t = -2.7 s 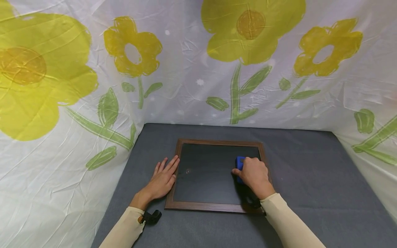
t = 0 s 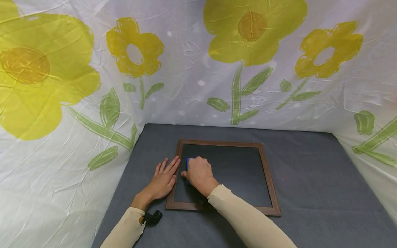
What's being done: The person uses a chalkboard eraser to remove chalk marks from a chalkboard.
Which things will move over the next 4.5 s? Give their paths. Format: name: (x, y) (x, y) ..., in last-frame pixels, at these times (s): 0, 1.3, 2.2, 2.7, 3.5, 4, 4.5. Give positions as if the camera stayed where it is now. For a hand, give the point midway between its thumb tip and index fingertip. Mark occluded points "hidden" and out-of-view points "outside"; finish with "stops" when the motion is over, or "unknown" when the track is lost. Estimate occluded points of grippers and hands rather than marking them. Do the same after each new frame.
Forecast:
blue chalkboard eraser: (189, 167) (186, 168) (195, 168) (203, 168) (218, 167) (230, 167) (238, 167)
right hand: (184, 172) (180, 171) (189, 171) (197, 172) (213, 169) (225, 168) (232, 168)

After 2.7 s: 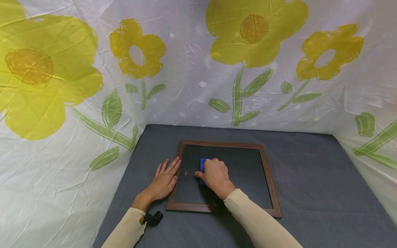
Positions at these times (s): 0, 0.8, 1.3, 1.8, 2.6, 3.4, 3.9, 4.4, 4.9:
blue chalkboard eraser: (204, 169) (219, 168) (231, 168) (239, 168) (251, 169) (257, 170) (256, 170) (251, 169) (243, 169)
right hand: (197, 173) (214, 170) (226, 169) (233, 169) (247, 170) (253, 170) (252, 170) (247, 170) (237, 170)

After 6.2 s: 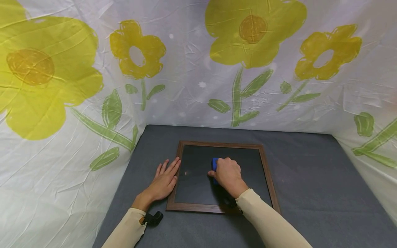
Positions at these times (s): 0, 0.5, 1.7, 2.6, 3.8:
blue chalkboard eraser: (216, 169) (208, 168) (193, 167) (193, 175) (283, 160)
right hand: (210, 170) (202, 170) (188, 170) (188, 174) (276, 154)

